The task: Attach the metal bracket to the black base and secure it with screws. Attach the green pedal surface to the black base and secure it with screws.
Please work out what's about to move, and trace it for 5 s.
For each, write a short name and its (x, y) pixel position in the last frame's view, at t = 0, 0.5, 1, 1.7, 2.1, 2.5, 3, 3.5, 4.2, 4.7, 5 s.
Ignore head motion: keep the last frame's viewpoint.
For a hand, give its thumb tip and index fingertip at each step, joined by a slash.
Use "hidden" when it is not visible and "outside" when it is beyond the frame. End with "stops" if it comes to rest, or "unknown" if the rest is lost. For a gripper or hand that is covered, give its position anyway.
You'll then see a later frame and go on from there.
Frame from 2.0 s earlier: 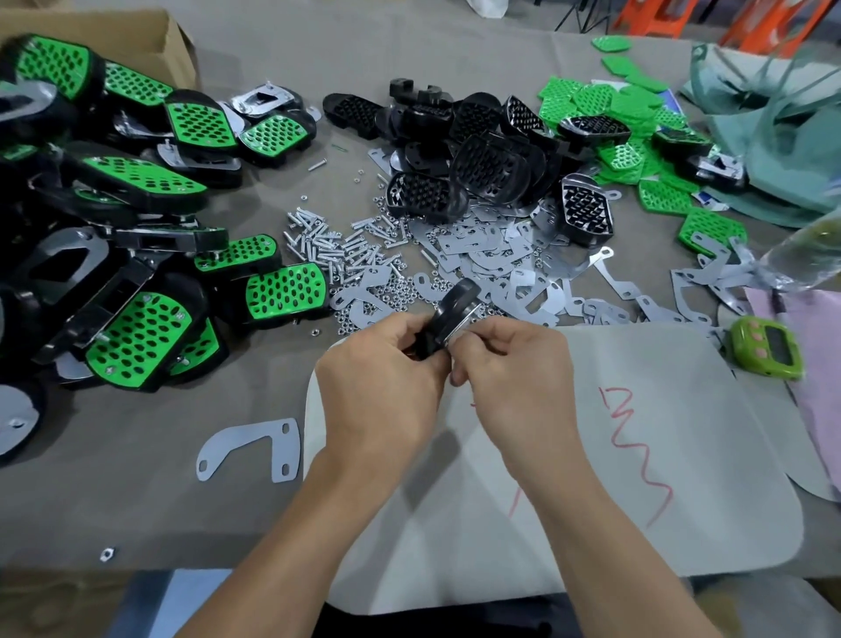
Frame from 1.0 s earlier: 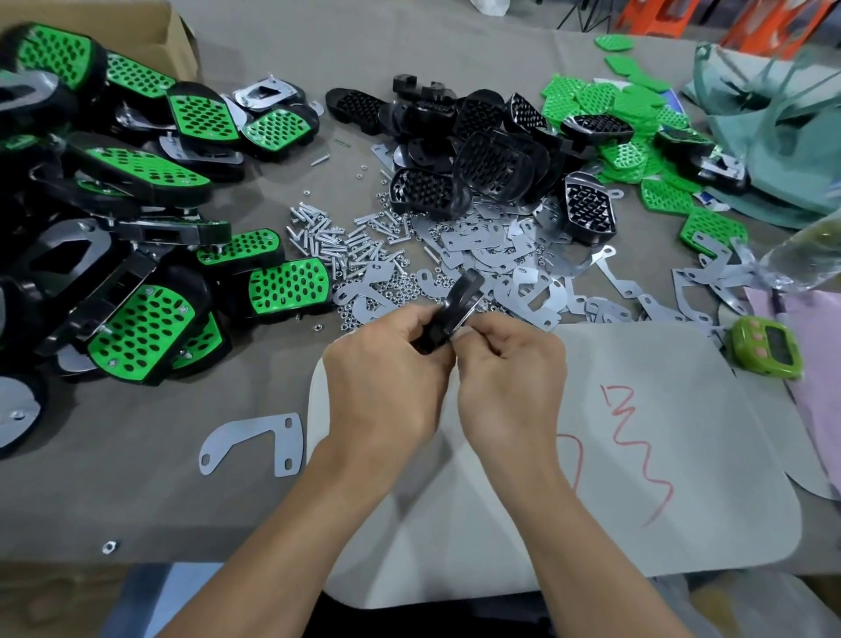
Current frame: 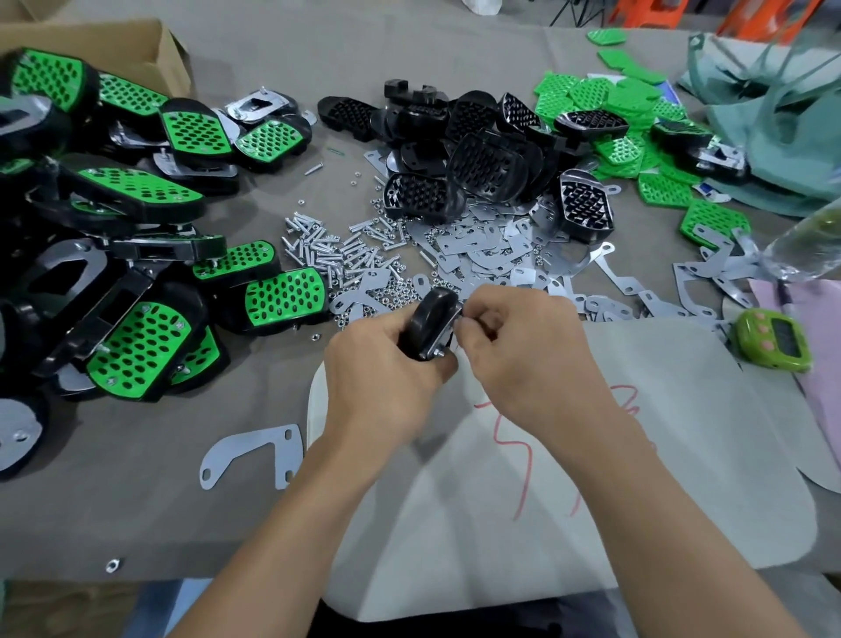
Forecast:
black and green pedal with metal bracket: (430, 325) (436, 328) (437, 328) (428, 323) (410, 328) (429, 335) (432, 333) (417, 329) (171, 206) (88, 180) (70, 178)
left hand: (454, 357)/(450, 325) (457, 356)/(452, 318) (466, 353)/(457, 322) (451, 350)/(441, 326) (426, 341)/(413, 333) (448, 372)/(422, 372) (442, 368)/(414, 387) (447, 365)/(434, 361) (145, 237)/(105, 179) (66, 237)/(50, 164) (204, 218)/(222, 190)
right hand: (462, 319)/(470, 334) (474, 319)/(473, 340) (473, 321)/(470, 340) (469, 323)/(462, 339) (462, 343)/(474, 361) (467, 366)/(476, 385) (474, 373)/(459, 384) (458, 363)/(461, 375) (196, 229)/(188, 201) (183, 199)/(124, 143) (381, 216)/(392, 173)

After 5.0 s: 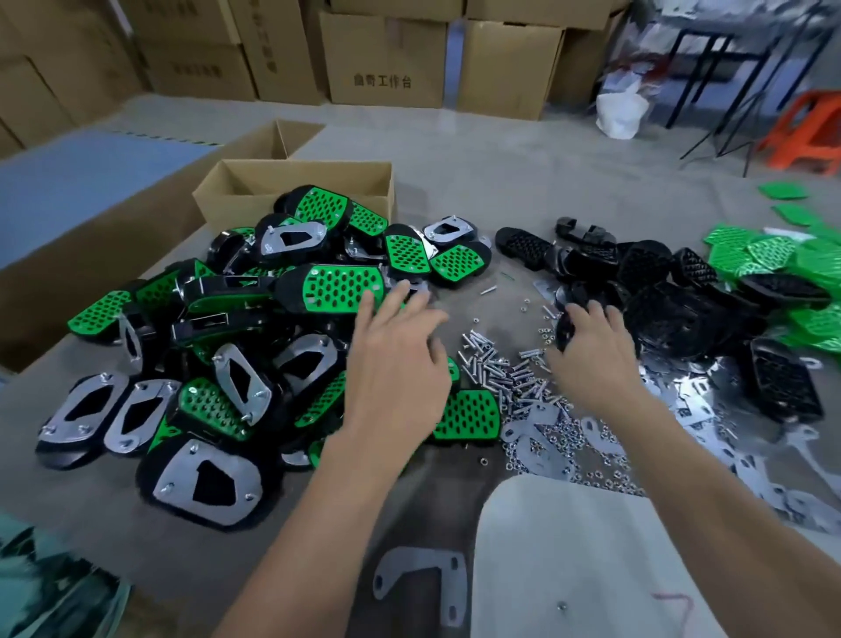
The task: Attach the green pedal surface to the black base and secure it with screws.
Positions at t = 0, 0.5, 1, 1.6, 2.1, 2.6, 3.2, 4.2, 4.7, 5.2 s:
black plastic pedal base: (589, 328) (602, 396) (695, 427) (756, 480) (808, 487) (793, 486) (805, 488) (791, 490) (763, 479) (734, 497)
left hand: (429, 344)/(446, 323) (586, 389)/(602, 351) (721, 459)/(705, 418) (736, 490)/(749, 447) (779, 488)/(795, 469) (778, 489)/(791, 477) (808, 495)/(785, 479) (786, 469)/(766, 474) (747, 424)/(771, 444) (713, 446)/(750, 466)
right hand: (552, 349)/(567, 310) (625, 363)/(612, 389) (691, 466)/(705, 418) (772, 498)/(770, 469) outside outside (817, 457)/outside outside outside/(790, 465) (746, 538)/(773, 503)

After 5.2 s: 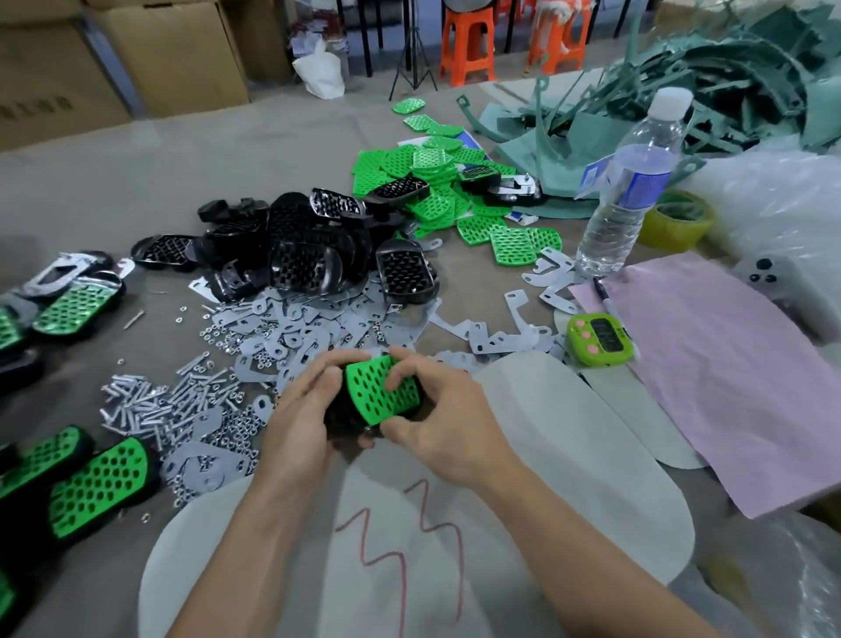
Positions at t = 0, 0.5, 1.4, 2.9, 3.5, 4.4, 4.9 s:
black plastic pedal base: (357, 401) (350, 400) (366, 385) (361, 415) (356, 402) stops
green perforated pedal plate: (382, 389) (366, 392) (351, 382) (333, 397) (332, 407) (397, 341) (321, 402)
left hand: (334, 367)/(367, 365) (349, 461)/(358, 366) (325, 425)/(309, 348) (322, 415)/(327, 367) (333, 408)/(325, 368) (316, 419)/(315, 362) (315, 417)/(320, 361)
right hand: (386, 426)/(384, 387) (370, 433)/(387, 356) (360, 416)/(377, 349) (372, 381)/(356, 362) (341, 381)/(350, 320) (433, 354)/(423, 323) (341, 376)/(345, 347)

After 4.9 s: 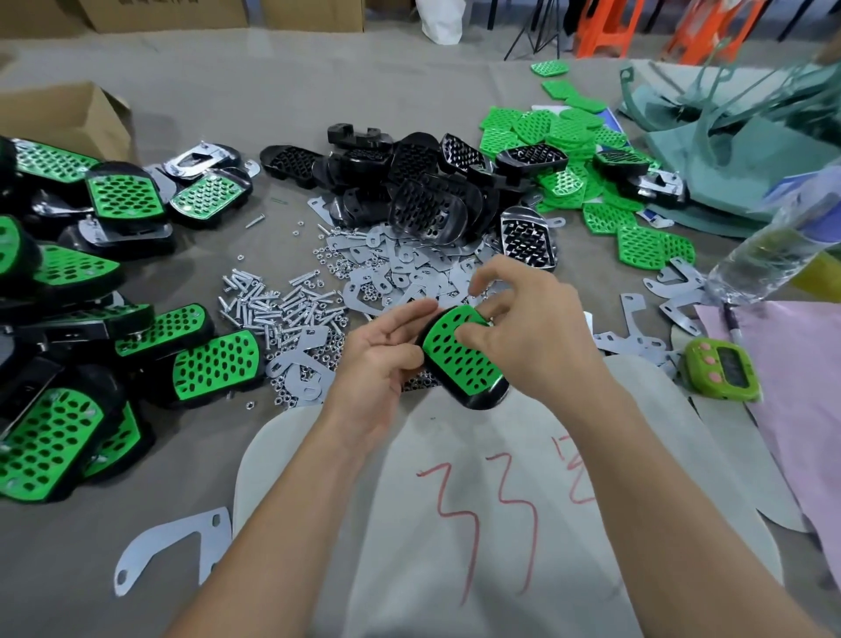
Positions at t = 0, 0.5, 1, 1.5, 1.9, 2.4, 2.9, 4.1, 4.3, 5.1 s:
black plastic pedal base: (463, 357) (458, 357) (462, 346) (452, 345) (463, 352) (438, 385) (438, 384) (426, 369) (423, 383) (381, 363)
green perforated pedal plate: (464, 350) (457, 354) (480, 329) (451, 337) (459, 351) (433, 385) (428, 384) (420, 383) (418, 398) (381, 375)
left hand: (424, 361)/(435, 309) (431, 353)/(435, 314) (435, 348)/(430, 306) (425, 336)/(426, 305) (431, 362)/(428, 309) (421, 359)/(438, 336) (408, 366)/(419, 349) (417, 350)/(425, 329) (414, 348)/(427, 352) (377, 415)/(375, 343)
right hand: (458, 329)/(472, 303) (459, 326)/(467, 315) (508, 333)/(508, 328) (486, 366)/(458, 344) (471, 343)/(463, 318) (442, 371)/(432, 360) (451, 381)/(454, 354) (448, 384)/(443, 333) (449, 390)/(439, 341) (402, 411)/(405, 319)

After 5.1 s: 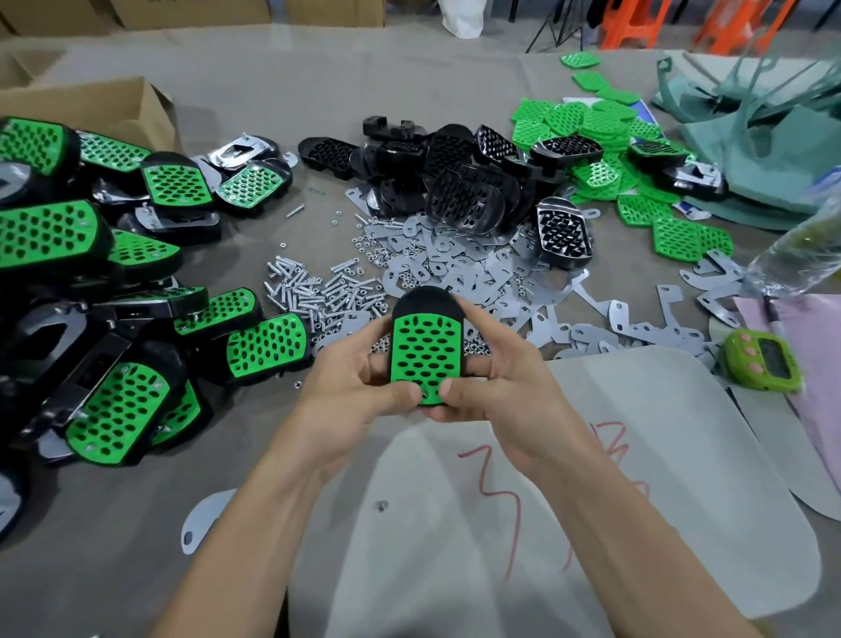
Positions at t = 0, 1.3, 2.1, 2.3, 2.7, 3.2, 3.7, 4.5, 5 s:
black plastic pedal base: (426, 346) (350, 365) (373, 352) (378, 361) (380, 374) (396, 339) (401, 369) (397, 336) (385, 342)
green perforated pedal plate: (426, 358) hidden hidden hidden hidden hidden (384, 385) (394, 349) (386, 356)
small silver screw: hidden hidden (400, 332) hidden hidden hidden hidden (426, 326) (417, 330)
left hand: (422, 396)/(419, 327) (366, 380)/(365, 344) (383, 342)/(379, 346) (385, 349)/(388, 352) (384, 361)/(391, 351) (371, 338)/(405, 313) (382, 355)/(421, 332) (381, 336)/(377, 297) (375, 345)/(363, 300)
right hand: (447, 392)/(449, 303) (403, 275)/(387, 285) (412, 332)/(406, 330) (403, 345)/(392, 342) (394, 355)/(396, 322) (429, 310)/(424, 318) (417, 341)/(430, 333) (453, 330)/(446, 334) (442, 334)/(436, 339)

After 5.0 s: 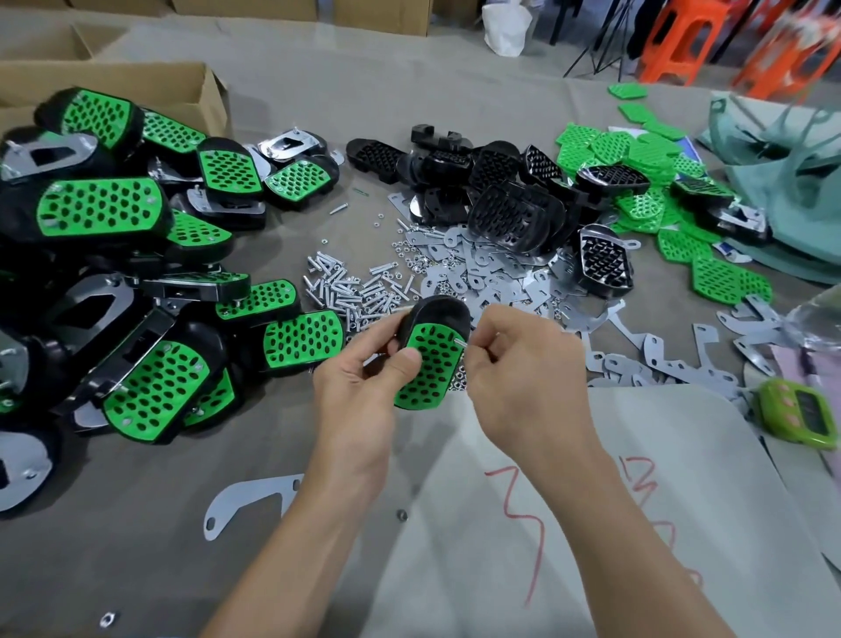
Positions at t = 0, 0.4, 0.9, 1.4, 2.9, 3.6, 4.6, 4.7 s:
black plastic pedal base: (428, 351) (412, 349) (406, 354) (414, 357) (407, 368) (418, 360) (426, 354) (433, 356)
green perforated pedal plate: (427, 364) (409, 366) (405, 367) (412, 370) (407, 386) (420, 369) hidden hidden
small silver screw: (460, 342) (446, 343) (430, 345) (443, 344) (430, 359) (445, 357) hidden hidden
left hand: (415, 353)/(414, 307) (402, 354)/(402, 305) (391, 354)/(389, 324) (404, 357)/(405, 321) (424, 357)/(430, 333) (428, 363)/(434, 327) (430, 358)/(441, 324) (442, 359)/(455, 322)
right hand: (484, 350)/(479, 354) (430, 350)/(425, 350) (449, 348)/(436, 350) (466, 346)/(451, 355) (425, 372)/(415, 330) (465, 358)/(468, 396) (457, 368)/(450, 401) (466, 361)/(463, 391)

